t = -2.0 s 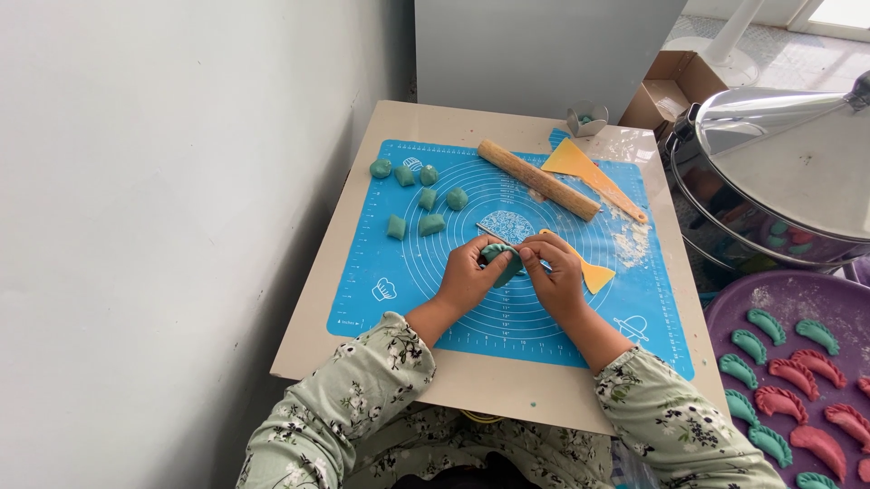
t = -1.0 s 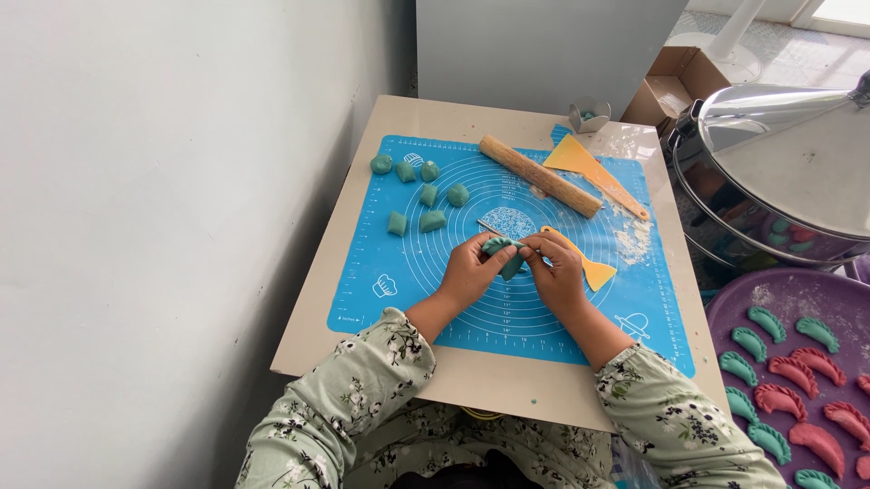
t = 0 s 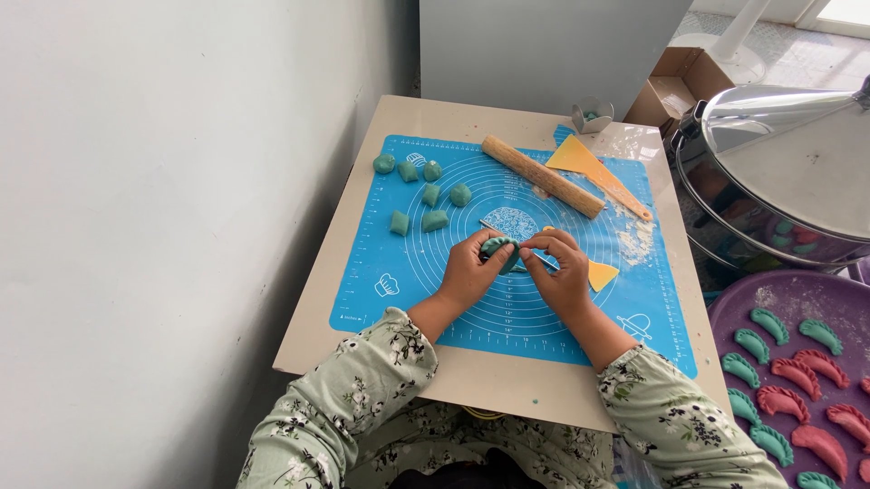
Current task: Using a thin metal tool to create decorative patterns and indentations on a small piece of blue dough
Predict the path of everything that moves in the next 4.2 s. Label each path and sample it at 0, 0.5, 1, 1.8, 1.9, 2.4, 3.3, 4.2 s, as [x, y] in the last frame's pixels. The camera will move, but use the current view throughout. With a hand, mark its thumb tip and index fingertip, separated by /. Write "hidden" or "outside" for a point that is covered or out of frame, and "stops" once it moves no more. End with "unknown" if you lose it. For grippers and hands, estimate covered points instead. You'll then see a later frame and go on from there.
left hand: [507, 242]/[508, 244] [510, 241]/[511, 241] [515, 246]/[510, 243] [517, 250]/[514, 242] [513, 247]/[511, 242] [511, 246]/[510, 235] [509, 251]/[499, 218] [514, 257]/[509, 237]

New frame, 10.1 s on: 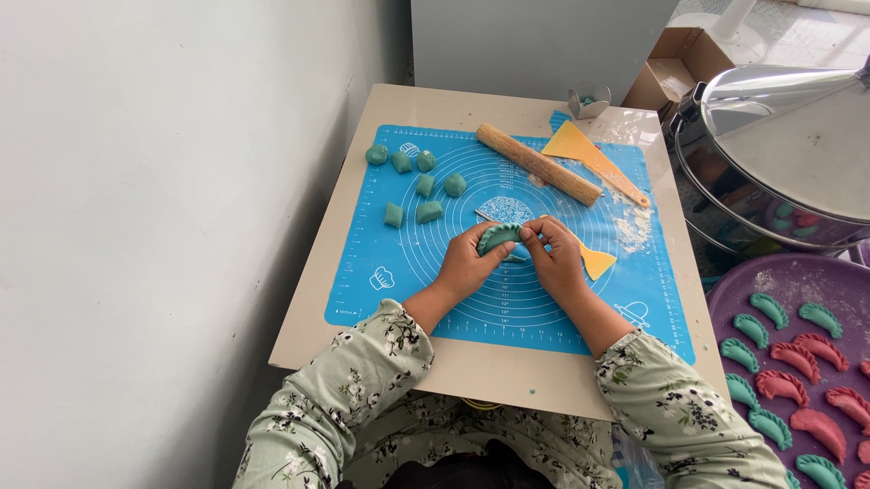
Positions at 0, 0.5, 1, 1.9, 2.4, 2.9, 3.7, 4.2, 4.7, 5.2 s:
left hand: [510, 242]/[506, 229] [508, 241]/[503, 227] [505, 237]/[499, 223] [508, 238]/[503, 222] [507, 236]/[502, 220] [505, 235]/[500, 219] [515, 247]/[505, 211] [511, 247]/[500, 211] [507, 235]/[489, 213] [496, 224]/[490, 218]
right hand: [525, 226]/[518, 230] [521, 232]/[520, 229] [524, 228]/[519, 227] [523, 229]/[517, 227] [520, 229]/[518, 227] [522, 231]/[517, 230] [519, 234]/[517, 230] [517, 232]/[512, 222] [513, 237]/[514, 233] [514, 250]/[518, 237]

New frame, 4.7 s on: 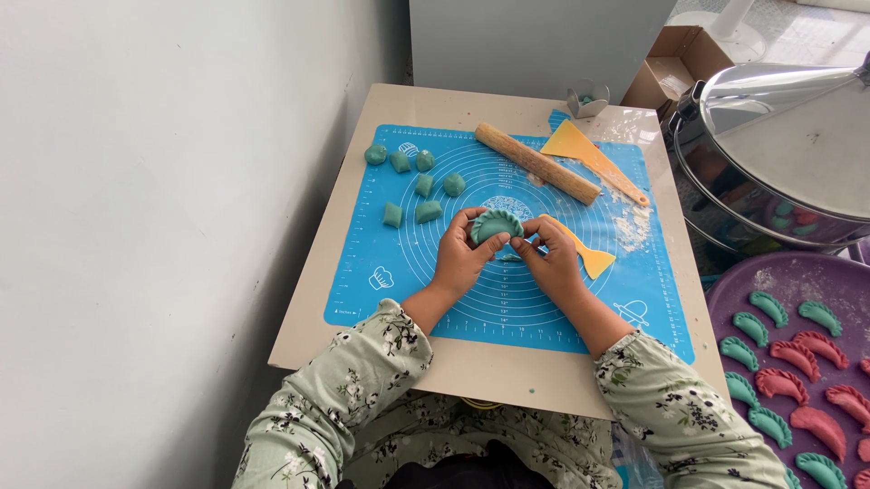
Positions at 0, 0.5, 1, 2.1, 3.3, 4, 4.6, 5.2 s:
blue-green dough dumpling: [496, 227] [485, 227] [489, 229] [495, 229] [496, 234] [497, 245] [486, 238] [494, 238]
thin metal stick tool: [515, 236] [515, 236] [517, 239] [517, 209] [583, 209] stops
right hand: [512, 237]/[513, 233] [514, 250]/[517, 236] [537, 251]/[538, 246] [549, 223]/[542, 221] [557, 222]/[561, 211] [562, 219]/[563, 206] [563, 218]/[560, 211] [562, 218]/[558, 214]

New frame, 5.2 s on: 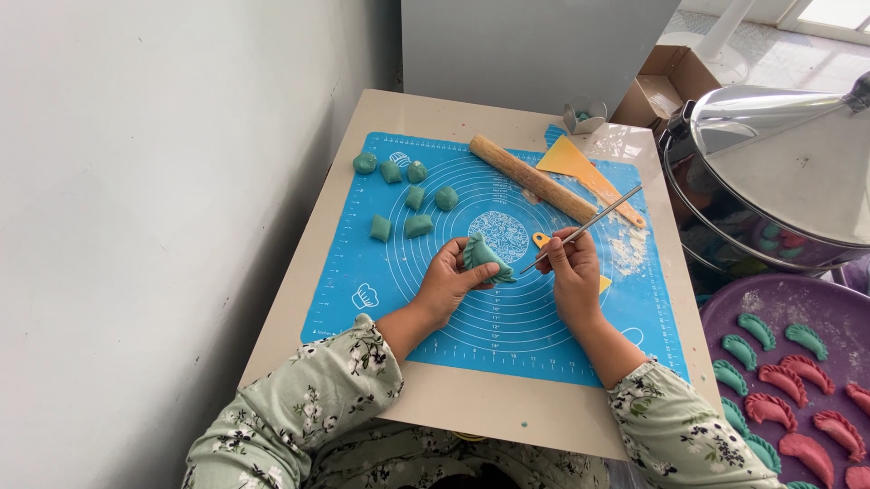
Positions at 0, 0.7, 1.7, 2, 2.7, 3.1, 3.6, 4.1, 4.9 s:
left hand: [495, 265]/[484, 243] [483, 256]/[479, 243] [488, 258]/[485, 248] [488, 259]/[486, 246] [490, 261]/[489, 247] [495, 265]/[495, 253] [492, 262]/[493, 252] [495, 264]/[495, 254] [497, 266]/[499, 259]

